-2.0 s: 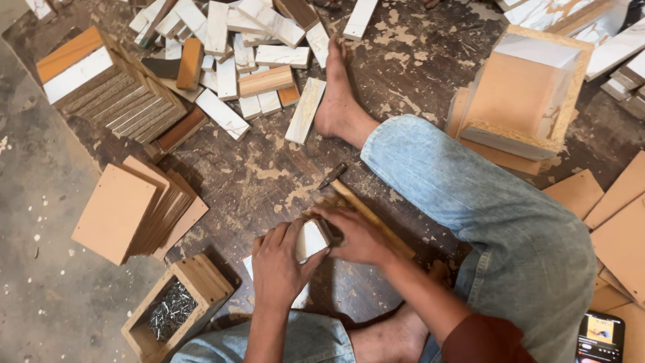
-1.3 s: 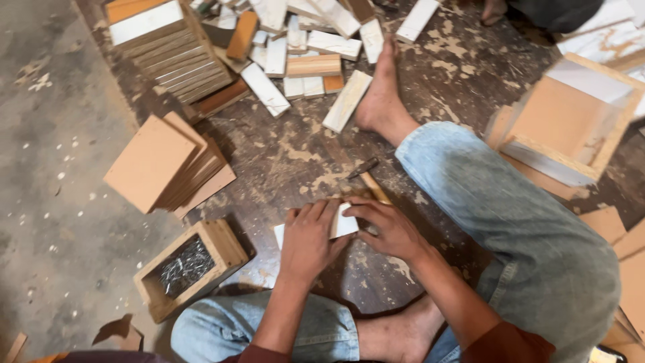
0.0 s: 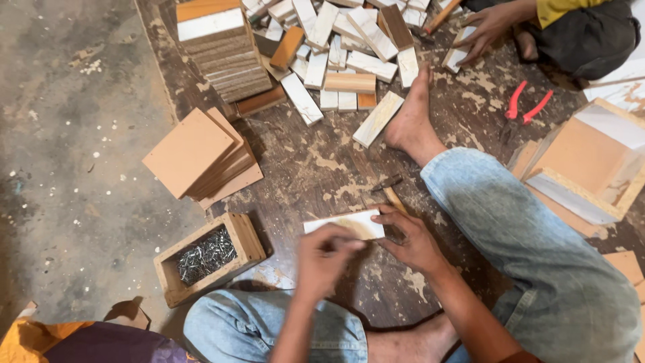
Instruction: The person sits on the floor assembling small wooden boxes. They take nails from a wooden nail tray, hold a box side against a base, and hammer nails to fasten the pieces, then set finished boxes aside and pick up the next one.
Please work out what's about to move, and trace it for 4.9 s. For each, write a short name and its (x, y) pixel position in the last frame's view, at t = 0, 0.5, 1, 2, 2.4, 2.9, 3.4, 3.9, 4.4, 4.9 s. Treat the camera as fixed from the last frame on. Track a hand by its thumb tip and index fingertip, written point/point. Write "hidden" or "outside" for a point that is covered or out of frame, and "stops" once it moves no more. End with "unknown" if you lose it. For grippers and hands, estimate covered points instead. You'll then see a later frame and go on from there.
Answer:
wooden-handled hammer: (397, 204) (397, 204) (401, 216) (423, 259) (405, 211) stops
small wooden box with white sides and tan base: (345, 227) (341, 233) (341, 231) (343, 230) (341, 232) (336, 238) stops
left hand: (355, 248)/(354, 242) (375, 236)/(381, 227) (375, 234)/(378, 212) (377, 235)/(371, 202) (371, 235)/(369, 206) (375, 253)/(365, 207) (370, 248)/(362, 208) stops
right hand: (376, 241)/(374, 217) (379, 243)/(374, 221) (408, 237)/(418, 224) (443, 305)/(449, 271) (403, 233)/(414, 203) (372, 248)/(370, 212) (366, 256)/(372, 210) (365, 243)/(363, 226) (366, 242)/(365, 209) (363, 240)/(360, 216)

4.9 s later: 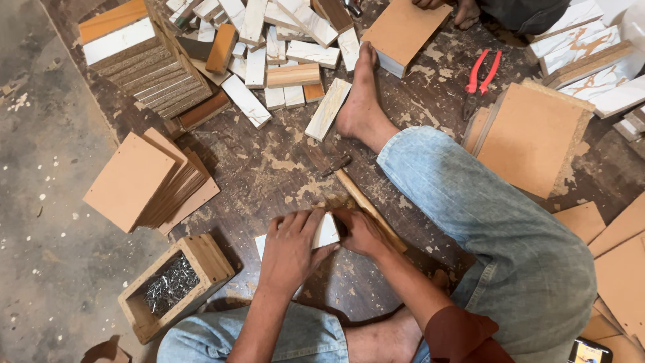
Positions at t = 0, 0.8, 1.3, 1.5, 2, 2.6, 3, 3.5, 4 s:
wooden-handled hammer: (365, 205) (355, 201) (384, 237) (369, 270) (364, 280) (383, 272) (364, 280) (307, 282) (214, 284)
small wooden box with white sides and tan base: (298, 240) (299, 236) (305, 232) (306, 231) (307, 229) (307, 228) (306, 230) (330, 225) (335, 224)
left hand: (335, 248)/(318, 206) (335, 244)/(322, 206) (340, 240)/(326, 201) (343, 239)/(326, 199) (343, 239)/(327, 199) (342, 238)/(328, 199) (339, 238)/(329, 200) (311, 252)/(288, 214) (325, 250)/(292, 211)
right hand: (334, 235)/(326, 211) (362, 220)/(367, 194) (411, 258)/(404, 232) (426, 303)/(417, 259) (431, 308)/(421, 265) (422, 298)/(416, 263) (417, 293)/(410, 254) (364, 245)/(365, 187) (317, 259)/(299, 213)

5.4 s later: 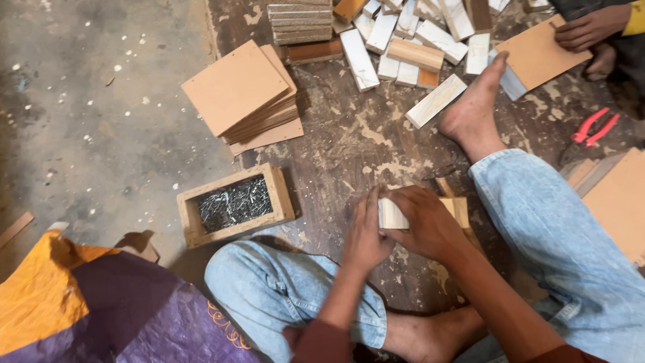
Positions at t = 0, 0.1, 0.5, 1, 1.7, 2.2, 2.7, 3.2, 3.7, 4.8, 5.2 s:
wooden-handled hammer: (459, 214) (459, 214) (459, 214) (459, 214) (459, 214) (480, 209) (513, 247) (463, 270) (470, 255) (404, 191) (404, 193)
small steel nail: hidden hidden hidden (378, 215) (392, 217) (394, 216) (389, 213) (391, 215) (392, 216) stops
left hand: (386, 233)/(373, 186) (351, 237)/(355, 198) (249, 192)/(242, 194) (376, 219)/(380, 213) (382, 221)/(384, 211) (383, 222)/(387, 215) (384, 218)/(379, 198) (386, 219)/(381, 197) (387, 218)/(382, 199) (405, 222)/(382, 182) (403, 227)/(380, 185)
right hand: (388, 233)/(387, 194) (385, 232)/(386, 194) (382, 233)/(382, 195) (381, 231)/(381, 196) (384, 233)/(378, 194) (453, 233)/(475, 209) (490, 285)/(476, 276) (452, 313)/(465, 287) (455, 300)/(459, 278) (412, 234)/(416, 204) (411, 234)/(415, 209)

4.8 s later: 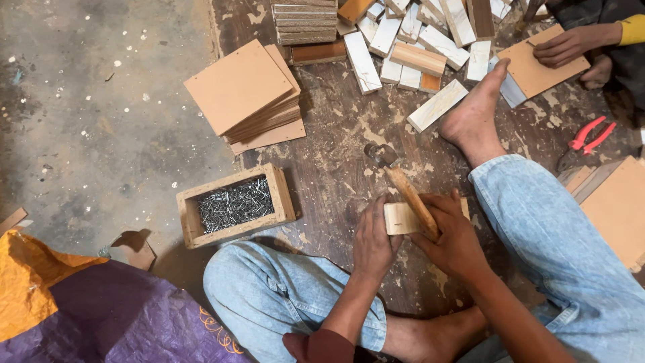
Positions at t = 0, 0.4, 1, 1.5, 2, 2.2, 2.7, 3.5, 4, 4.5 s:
wooden-handled hammer: (411, 197) (408, 200) (407, 202) (449, 263) (458, 270) (446, 269) (435, 272) (498, 305) (446, 257) (477, 260)
left hand: (405, 227)/(383, 186) (403, 231)/(381, 189) (398, 235)/(390, 194) (403, 232)/(391, 194) (406, 230)/(391, 191) (406, 232)/(393, 191) (405, 231)/(391, 191) (404, 231)/(391, 190) (402, 234)/(392, 194) (394, 241)/(387, 197)
right hand: (412, 239)/(417, 209) (411, 239)/(416, 214) (408, 239)/(416, 219) (463, 324)/(465, 285) (460, 319)/(463, 280) (450, 315)/(449, 280) (445, 322)/(442, 286) (461, 320)/(468, 286) (457, 316)/(453, 280) (480, 311)/(487, 274)

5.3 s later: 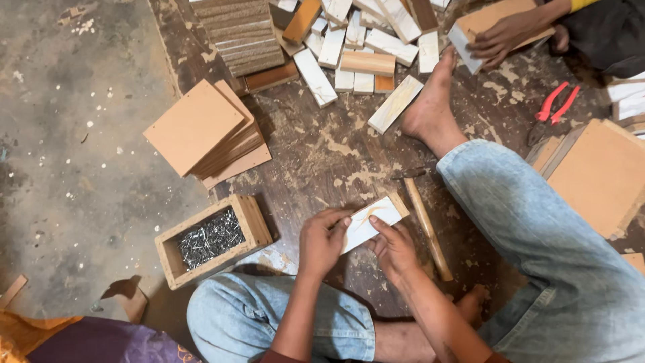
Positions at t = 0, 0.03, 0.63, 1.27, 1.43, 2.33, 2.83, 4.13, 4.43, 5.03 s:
wooden-handled hammer: (425, 222) (425, 222) (425, 222) (425, 222) (425, 222) (451, 264) (438, 264) (452, 250) (444, 245) (411, 226)
small wooden box with white sides and tan base: (369, 222) (368, 223) (345, 178) stops
left hand: (349, 220)/(351, 210) (347, 219)/(349, 212) (313, 218)/(313, 208) (297, 221)/(295, 205) (227, 219)/(220, 218) (210, 224)/(209, 223) (211, 220)/(210, 222) (363, 201)/(367, 191) (372, 201)/(375, 198) (372, 201)/(367, 177)
right hand: (375, 218)/(367, 216) (374, 218)/(367, 214) (413, 215)/(409, 214) (402, 203)/(402, 190) (414, 221)/(437, 194) (447, 256)/(436, 255) (439, 257)/(428, 254) (438, 265)/(430, 260) (431, 271)/(424, 264) (419, 267)/(430, 267)

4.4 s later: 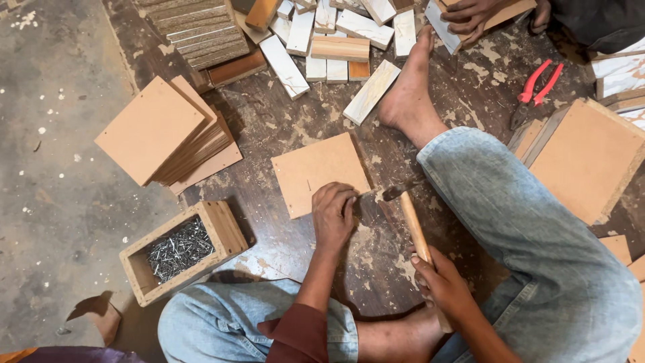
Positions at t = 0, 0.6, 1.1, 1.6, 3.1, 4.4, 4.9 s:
wooden-handled hammer: (419, 247) (388, 228) (409, 228) (390, 216) (357, 230) (400, 187) (409, 214)
small wooden box with white sides and tan base: (321, 175) (318, 175) (320, 174) (321, 174) (324, 172) (326, 172) (311, 195)
small steel nail: (308, 186) (308, 186) (308, 186) (308, 186) (307, 207) hidden hidden
left hand: (351, 195)/(354, 191) (352, 194)/(344, 169) (351, 202)/(336, 167) (341, 207)/(338, 174) (313, 203)/(302, 183) (300, 193)/(276, 181) (306, 206)/(298, 192)
right hand: (415, 263)/(408, 256) (402, 260)/(414, 259) (411, 258)/(415, 248) (401, 244)/(411, 250) (376, 263)/(378, 259) (390, 207)/(409, 180) (420, 201)/(396, 190)

